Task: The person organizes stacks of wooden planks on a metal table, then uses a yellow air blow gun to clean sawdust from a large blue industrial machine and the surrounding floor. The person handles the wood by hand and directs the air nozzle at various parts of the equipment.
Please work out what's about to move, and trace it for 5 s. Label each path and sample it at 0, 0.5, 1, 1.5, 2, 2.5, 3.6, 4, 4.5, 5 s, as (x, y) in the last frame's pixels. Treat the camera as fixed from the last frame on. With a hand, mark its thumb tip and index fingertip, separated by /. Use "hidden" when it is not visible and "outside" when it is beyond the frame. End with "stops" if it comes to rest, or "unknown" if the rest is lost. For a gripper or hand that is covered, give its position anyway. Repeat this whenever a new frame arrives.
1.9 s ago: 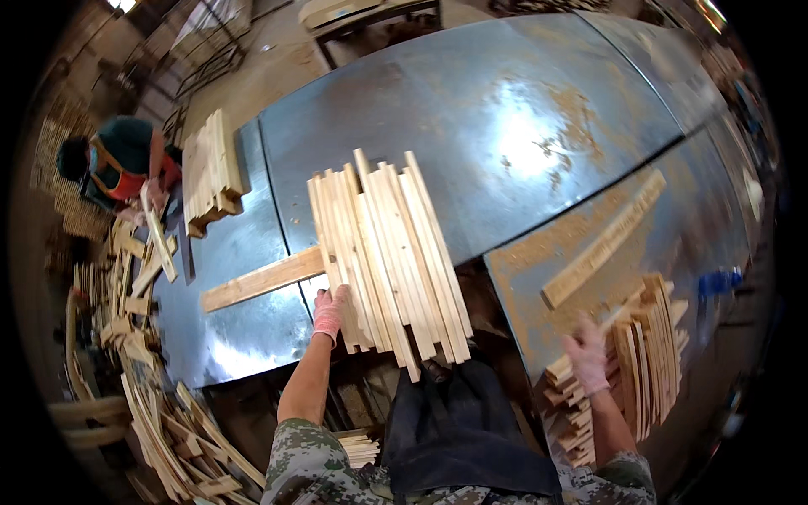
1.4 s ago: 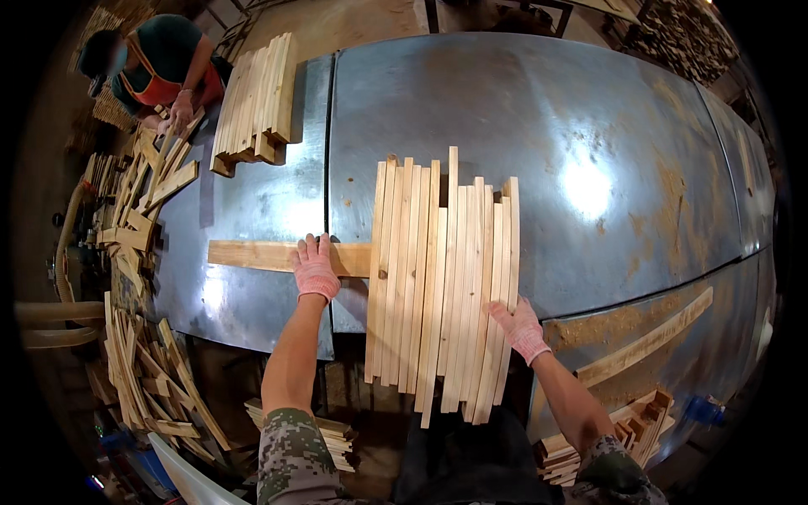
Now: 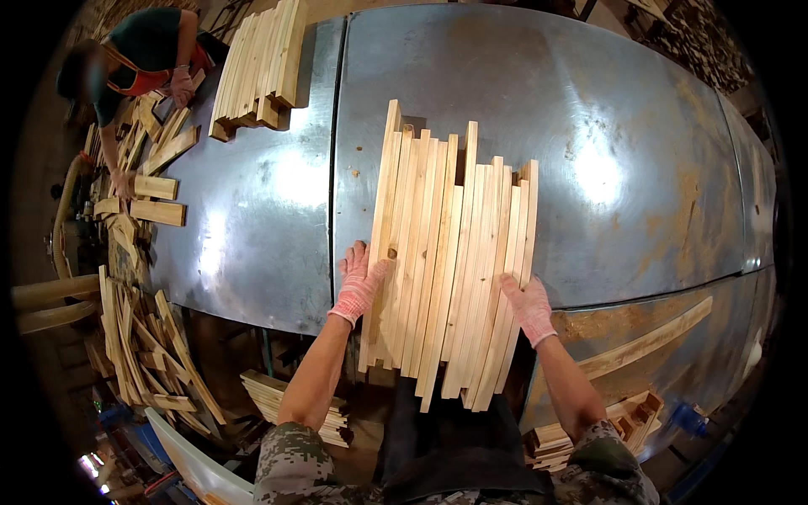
large bundle of wooden planks: (452, 265) (438, 280) (281, 467) outside (245, 491) (241, 504) outside stops
single wooden plank: (381, 234) (342, 286) outside outside outside hidden hidden hidden hidden hidden
left hand: (382, 268)/(372, 246) (384, 330)/(355, 290) outside/(266, 504) outside outside outside outside outside outside outside
right hand: (504, 280)/(514, 277) (517, 271)/(513, 280) (316, 460)/(329, 439) outside/(281, 504) (227, 486)/(231, 476) (213, 483)/(217, 472) outside outside outside outside

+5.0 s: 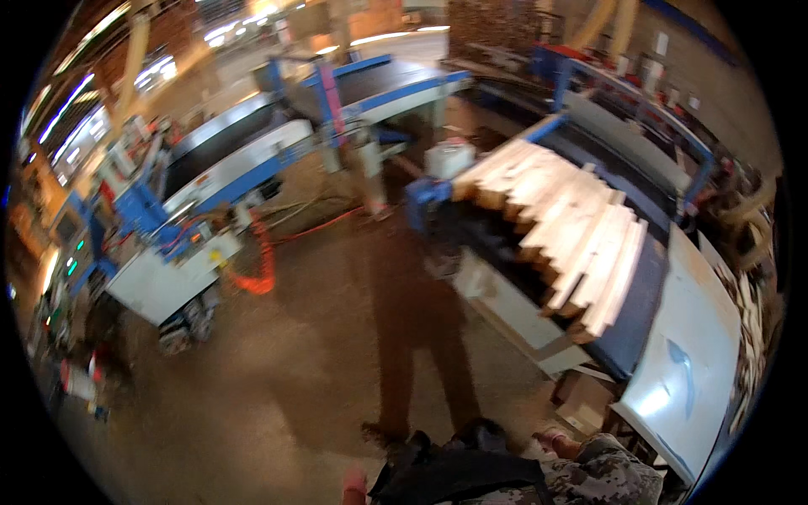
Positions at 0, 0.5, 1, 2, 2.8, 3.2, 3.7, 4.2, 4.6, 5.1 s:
yellow air blow gun: (217, 256) (217, 256) (217, 256) (216, 248) (276, 377) (430, 498) outside outside outside outside
orange coiled air hose: (264, 271) (264, 271) (264, 271) (264, 271) (232, 335) (309, 362) (378, 445) (397, 478) outside outside
left hand: (365, 461)/(361, 463) (310, 451)/(316, 452) (305, 457)/(308, 465) (239, 357)/(246, 362) (273, 427)/(277, 434) (341, 474)/(340, 468) outside outside outside outside
right hand: (530, 436)/(535, 440) (399, 387)/(401, 391) (282, 305)/(284, 302) (218, 246)/(213, 240) (264, 368)/(262, 369) (442, 491)/(431, 488) (492, 503)/outside outside outside outside

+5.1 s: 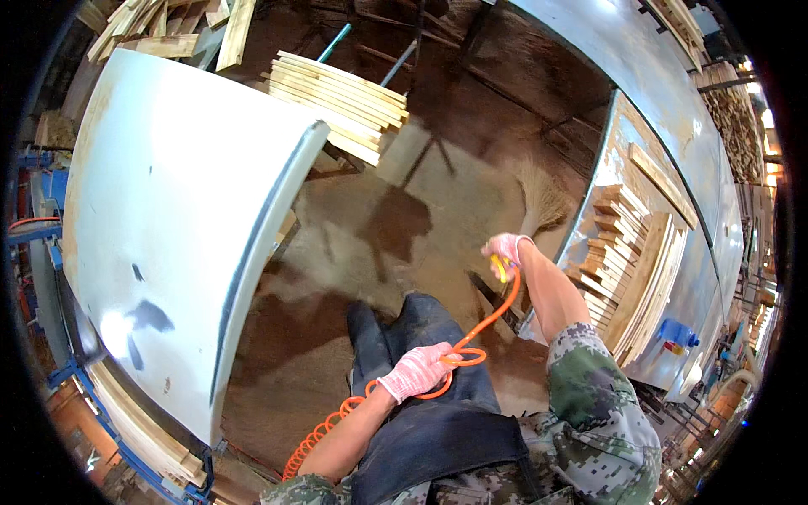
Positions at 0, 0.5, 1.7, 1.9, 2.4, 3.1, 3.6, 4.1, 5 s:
yellow air blow gun: (500, 264) (423, 207) (419, 459) (494, 445) (458, 464) (285, 359) (280, 432) (293, 473) outside
orange coiled air hose: (331, 423) (334, 374) (398, 473) (383, 470) (377, 491) (318, 491) (315, 495) (324, 498) outside
left hand: (456, 361)/(454, 364) (406, 297)/(403, 305) (468, 385)/(470, 377) (462, 374)/(455, 370) (451, 411)/(450, 406) (362, 440)/(369, 437) (354, 462)/(352, 456) (359, 470)/(358, 468) (349, 501)/(350, 496)
right hand: (482, 255)/(487, 261) (411, 206)/(416, 213) (427, 465)/(432, 455) (498, 447)/(485, 436) (463, 463)/(450, 459) (272, 362)/(283, 362) (268, 437)/(275, 435) (289, 477)/(296, 474) outside

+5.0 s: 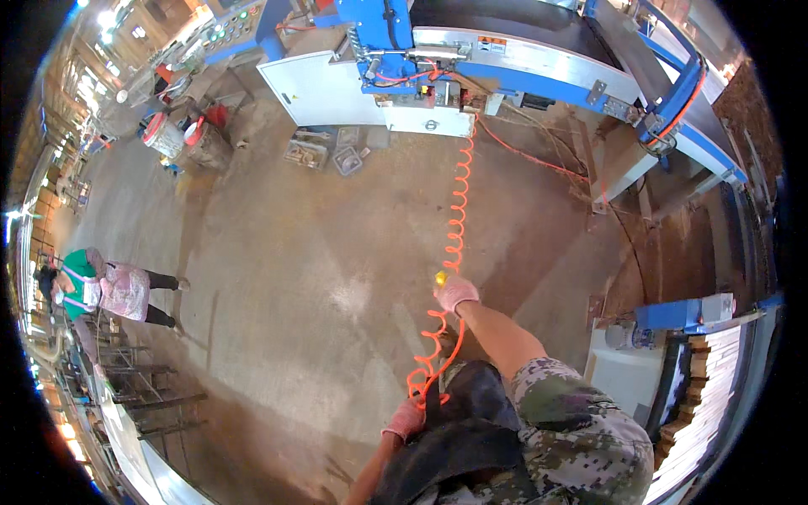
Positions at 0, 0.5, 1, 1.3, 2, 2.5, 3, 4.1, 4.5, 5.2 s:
yellow air blow gun: (442, 280) (339, 302) (306, 239) (349, 196) (360, 136) (376, 103) (365, 98) (360, 78) stops
orange coiled air hose: (453, 259) (438, 233) (390, 219) (351, 209) (339, 189) (335, 156) (325, 134) (337, 131) stops
left hand: (430, 406)/(429, 404) (407, 381)/(405, 369) (356, 338)/(360, 337) (322, 290)/(327, 295) (320, 242)/(325, 242) (317, 203)/(325, 195) (304, 171)/(313, 173) (321, 173)/(327, 174) stops
right hand: (434, 290)/(446, 289) (338, 309)/(350, 305) (299, 242)/(313, 242) (341, 200)/(358, 198) (353, 141)/(365, 136) (366, 107)/(371, 108) (367, 86)/(366, 94) (354, 72)/(361, 86) (353, 72)/(361, 84) (350, 76)/(354, 81)

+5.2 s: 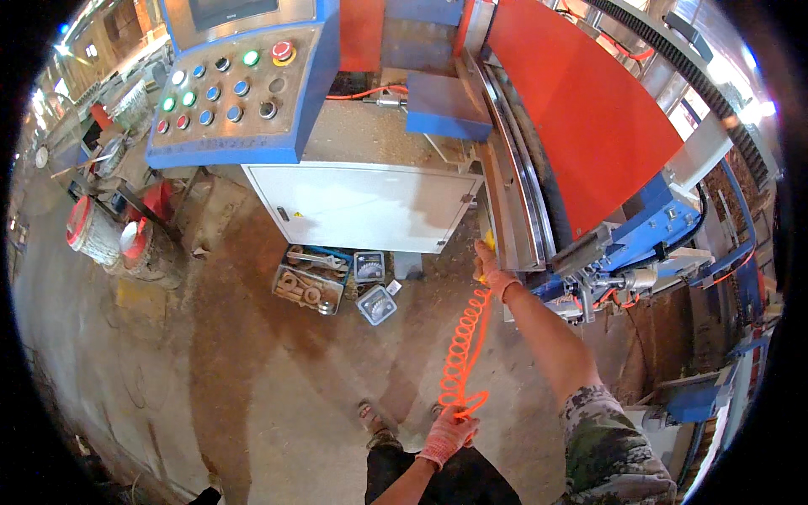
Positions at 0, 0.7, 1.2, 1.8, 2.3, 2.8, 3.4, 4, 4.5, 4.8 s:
yellow air blow gun: (489, 249) (463, 237) (490, 136) (502, 109) (462, 103) (488, 78) (458, 49) (464, 59) (469, 73) (452, 74)
orange coiled air hose: (461, 350) (470, 370) (498, 382) (543, 385) (527, 382) (495, 343) (469, 199) (466, 188) (475, 201) (466, 202)
left hand: (478, 421)/(471, 411) (461, 440)/(458, 437) (475, 433)/(471, 421) (519, 416)/(510, 400) (504, 424)/(496, 402) (479, 407)/(479, 382) (453, 226)/(449, 220) (461, 215)/(461, 208) (468, 231)/(466, 225) (462, 239)/(460, 224)
right hand: (477, 245)/(478, 252) (451, 232)/(455, 241) (480, 136)/(482, 160) (479, 111)/(484, 136) (457, 99)/(461, 116) (470, 70)/(474, 87) (449, 43)/(447, 56) (450, 53)/(455, 64) (451, 67)/(458, 78) (436, 71)/(442, 82)

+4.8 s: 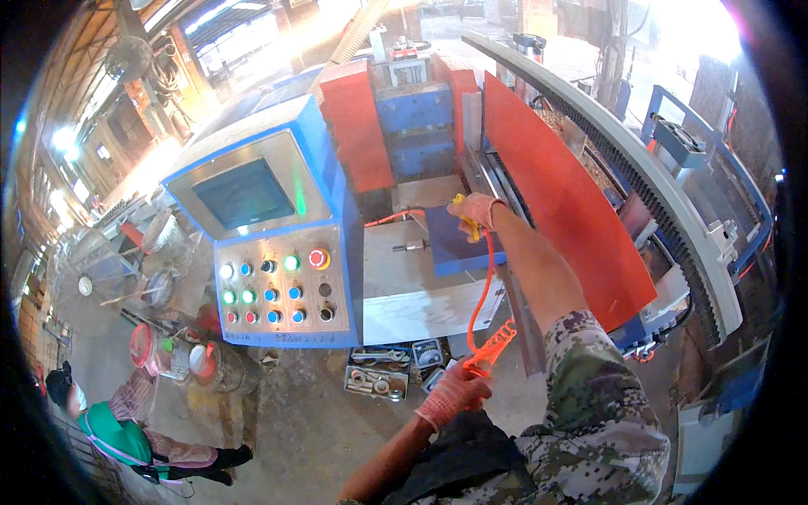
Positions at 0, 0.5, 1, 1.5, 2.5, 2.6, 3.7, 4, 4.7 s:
yellow air blow gun: (463, 210) (444, 269) (477, 358) (523, 379) (519, 323) (521, 320) (521, 313) (512, 406) (490, 413)
orange coiled air hose: (492, 347) (492, 393) (469, 430) (482, 445) (498, 397) (501, 397) (495, 400) (501, 408) (516, 421)
left hand: (491, 380)/(491, 360) (475, 432)/(475, 420) (455, 486)/(456, 474) (461, 502)/(459, 494) (522, 449)/(521, 438) (523, 447)/(523, 435) (523, 448)/(521, 442) (537, 491)/(538, 484) (550, 477)/(549, 477)
right hand: (449, 213)/(456, 219) (430, 273)/(438, 282) (466, 353)/(467, 362) (513, 377)/(511, 384) (510, 322)/(514, 328) (510, 319)/(515, 325) (509, 317)/(513, 320) (508, 416)/(508, 401) (493, 419)/(499, 409)

